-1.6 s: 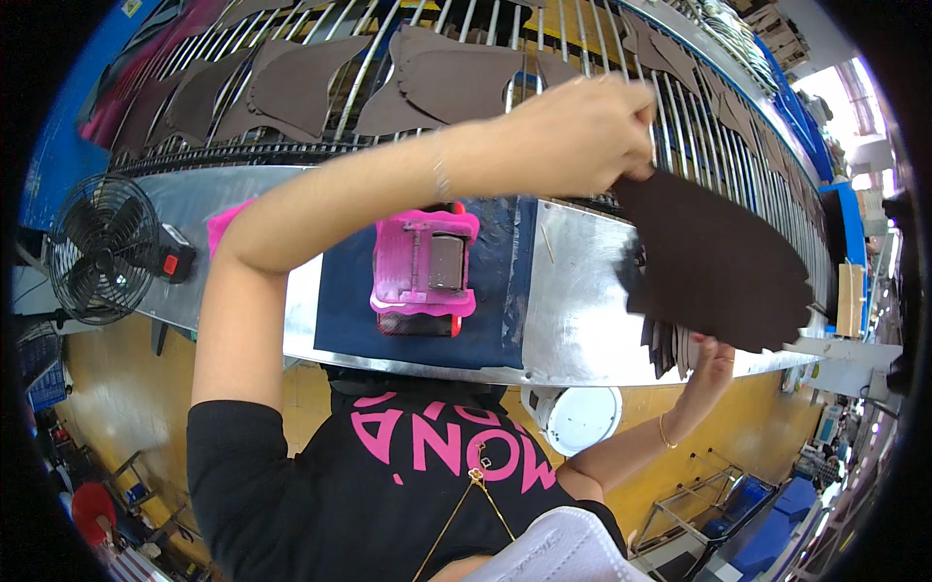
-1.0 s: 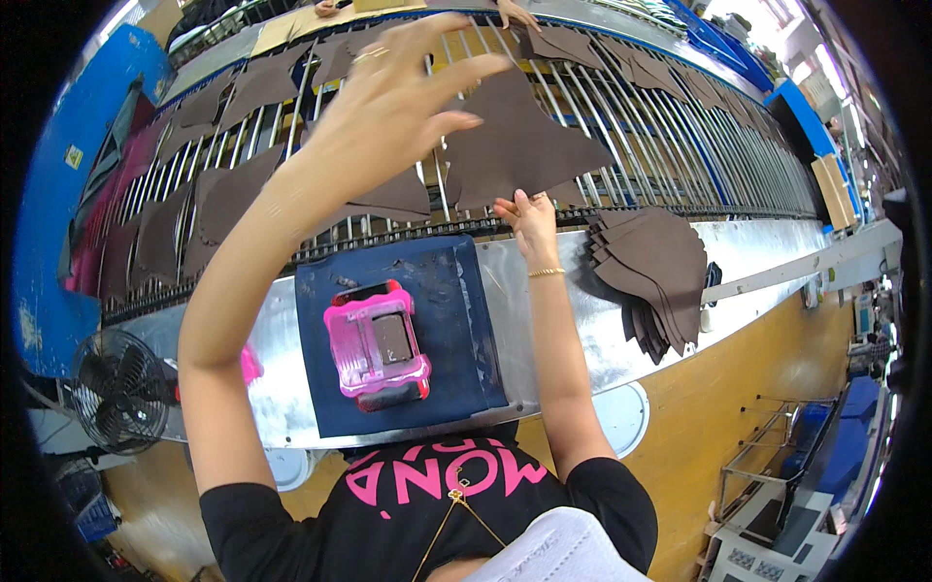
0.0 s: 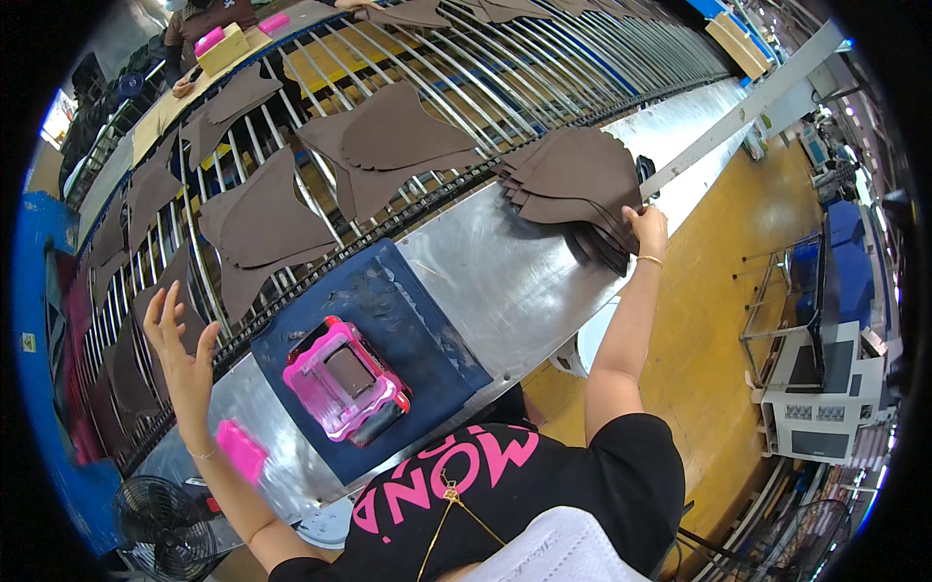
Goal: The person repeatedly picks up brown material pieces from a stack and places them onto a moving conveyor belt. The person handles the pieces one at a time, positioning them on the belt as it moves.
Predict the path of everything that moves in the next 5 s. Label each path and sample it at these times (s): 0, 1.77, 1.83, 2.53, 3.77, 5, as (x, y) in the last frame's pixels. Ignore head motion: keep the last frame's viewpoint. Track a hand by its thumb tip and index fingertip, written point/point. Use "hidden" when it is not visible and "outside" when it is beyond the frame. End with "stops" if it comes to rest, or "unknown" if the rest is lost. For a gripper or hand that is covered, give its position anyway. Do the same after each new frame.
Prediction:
brown scalloped material piece: (585, 175) (389, 355) (394, 353) (484, 83) (410, 140) (410, 140)
brown scalloped material piece: hidden (551, 190) (551, 190) (551, 190) (576, 179) (213, 344)
left hand: (212, 322)/(175, 285) (300, 387)/(296, 382) (320, 377)/(314, 370) (247, 339)/(231, 313) (248, 366)/(229, 341) (194, 455)/(189, 455)
right hand: (621, 212)/(638, 218) (490, 295)/(479, 288) (513, 288)/(506, 279) (534, 131)/(532, 115) (620, 199)/(642, 194) (322, 366)/(308, 347)

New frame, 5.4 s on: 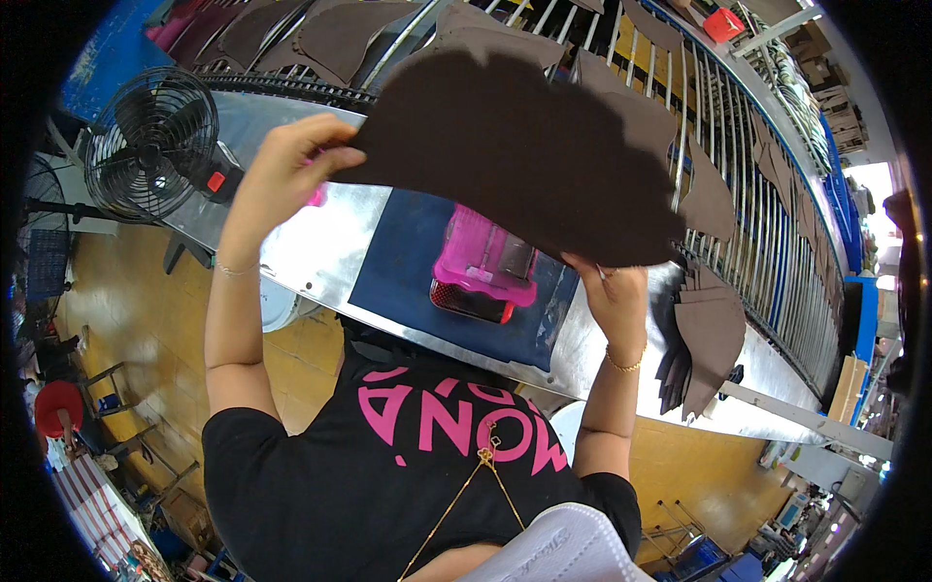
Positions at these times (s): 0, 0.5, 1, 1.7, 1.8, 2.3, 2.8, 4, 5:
brown scalloped material piece: (517, 153) (666, 323) (762, 313) (735, 186) (725, 181) (713, 181) stops
brown scalloped material piece: (714, 335) (714, 335) (714, 335) (714, 335) (714, 335) (712, 327) (711, 329) (479, 92) (754, 269)
left hand: (352, 153)/(352, 140) (544, 247)/(549, 237) (752, 200)/(761, 194) (483, 54)/outside (435, 64)/(439, 10) (433, 104)/(438, 53) (434, 122)/(442, 71) (287, 119)/(289, 117) (613, 227)/(614, 207)
right hand: (567, 257)/(573, 253) (667, 360)/(669, 358) (771, 387)/(775, 379) (721, 224)/(726, 218) (716, 215)/(721, 212) (728, 342)/(733, 353) (701, 371)/(705, 391) (525, 237)/(522, 226) (742, 365)/(750, 352)

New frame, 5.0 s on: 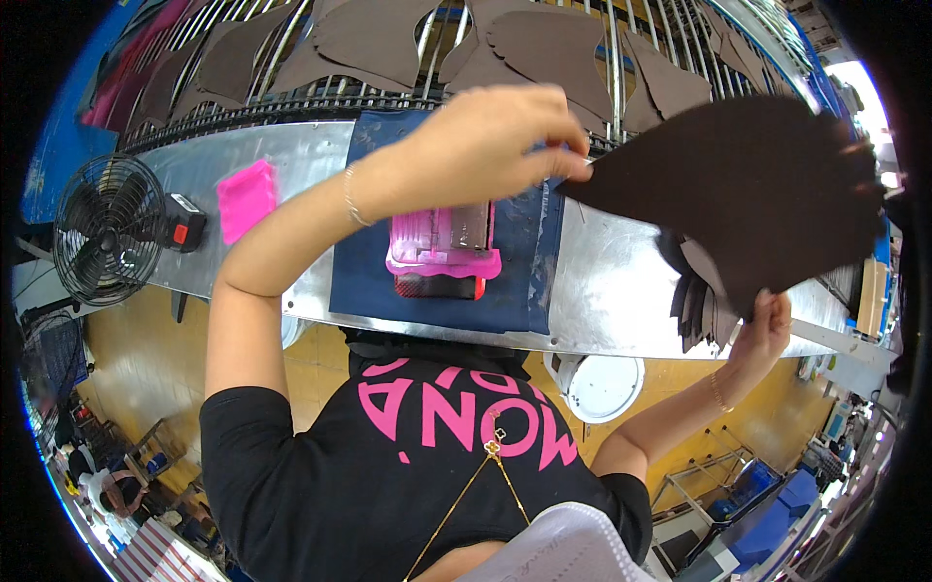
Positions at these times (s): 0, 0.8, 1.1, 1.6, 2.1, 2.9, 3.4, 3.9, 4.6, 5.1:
brown scalloped material piece: (750, 189) (727, 84) (715, 83) (682, 100) (595, 94) stops
brown scalloped material piece: (720, 247) (720, 247) (720, 247) (720, 247) (720, 247) (730, 261) (732, 86) (406, 62) (652, 270) (742, 233)
left hand: (567, 171)/(565, 147) (289, 105)/(300, 90) (301, 104)/(312, 91) (287, 121)/(293, 110) (285, 133)/(290, 119) (323, 122)/(329, 106) (430, 102)/(438, 57) (206, 161)/(208, 147) (482, 211)/(481, 200) (761, 127)/(762, 121)
right hand: (759, 294)/(765, 278) (749, 167)/(749, 158) (748, 163)/(748, 156) (731, 157)/(729, 152) (713, 158)/(718, 155) (732, 319)/(743, 324) (762, 246)/(749, 226) (470, 207)/(478, 195) (659, 306)/(668, 297) (780, 317)/(813, 311)

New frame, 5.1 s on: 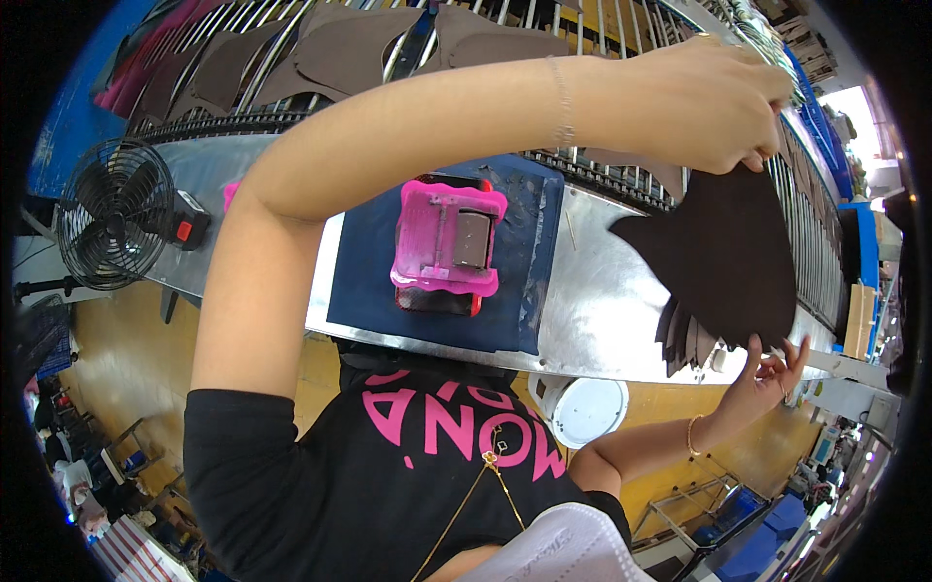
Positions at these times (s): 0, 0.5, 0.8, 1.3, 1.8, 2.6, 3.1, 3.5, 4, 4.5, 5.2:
brown scalloped material piece: (724, 255) (657, 144) (665, 137) (651, 129) stops
brown scalloped material piece: (712, 277) (712, 277) (712, 277) (712, 277) (706, 278) (442, 74) (474, 172) (621, 292) (755, 198) (715, 160) (705, 159)
left hand: (742, 156)/(744, 150) (733, 107)/(781, 46) (431, 51)/outside (326, 89)/(313, 29) (376, 109)/(370, 41) (246, 126)/(252, 111) (315, 188)/(315, 187) (466, 223)/(473, 213) (451, 140)/(467, 117) (314, 156)/(320, 135) (357, 139)/(365, 118)
right hand: (763, 336)/(795, 329) (643, 185)/(657, 187) (641, 153)/(651, 161) (682, 207)/(671, 219) (708, 338)/(718, 342) (502, 215)/(514, 198) (549, 259)/(546, 249) (638, 326)/(637, 324) (731, 271)/(737, 259) (712, 187)/(719, 186) (692, 330)/(706, 344)

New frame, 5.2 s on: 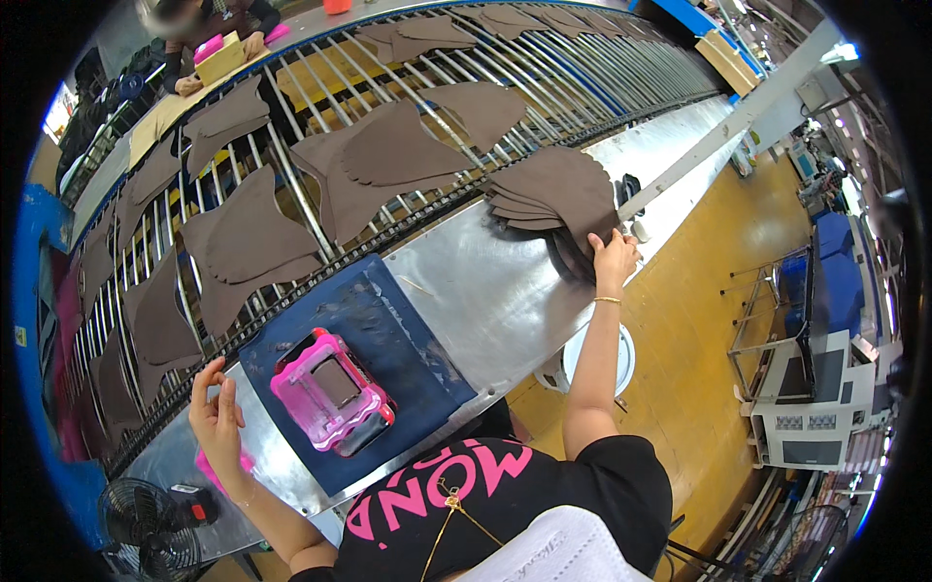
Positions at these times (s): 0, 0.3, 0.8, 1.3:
brown scalloped material piece: (565, 189) (569, 190) (497, 109) (219, 303)
left hand: (224, 382)/(218, 362) (209, 407)/(200, 389) (214, 366)/(192, 334) (162, 452)/(159, 443)
right hand: (592, 239)/(614, 234) (579, 233)/(606, 235) (540, 186)/(531, 176) (318, 361)/(318, 340)

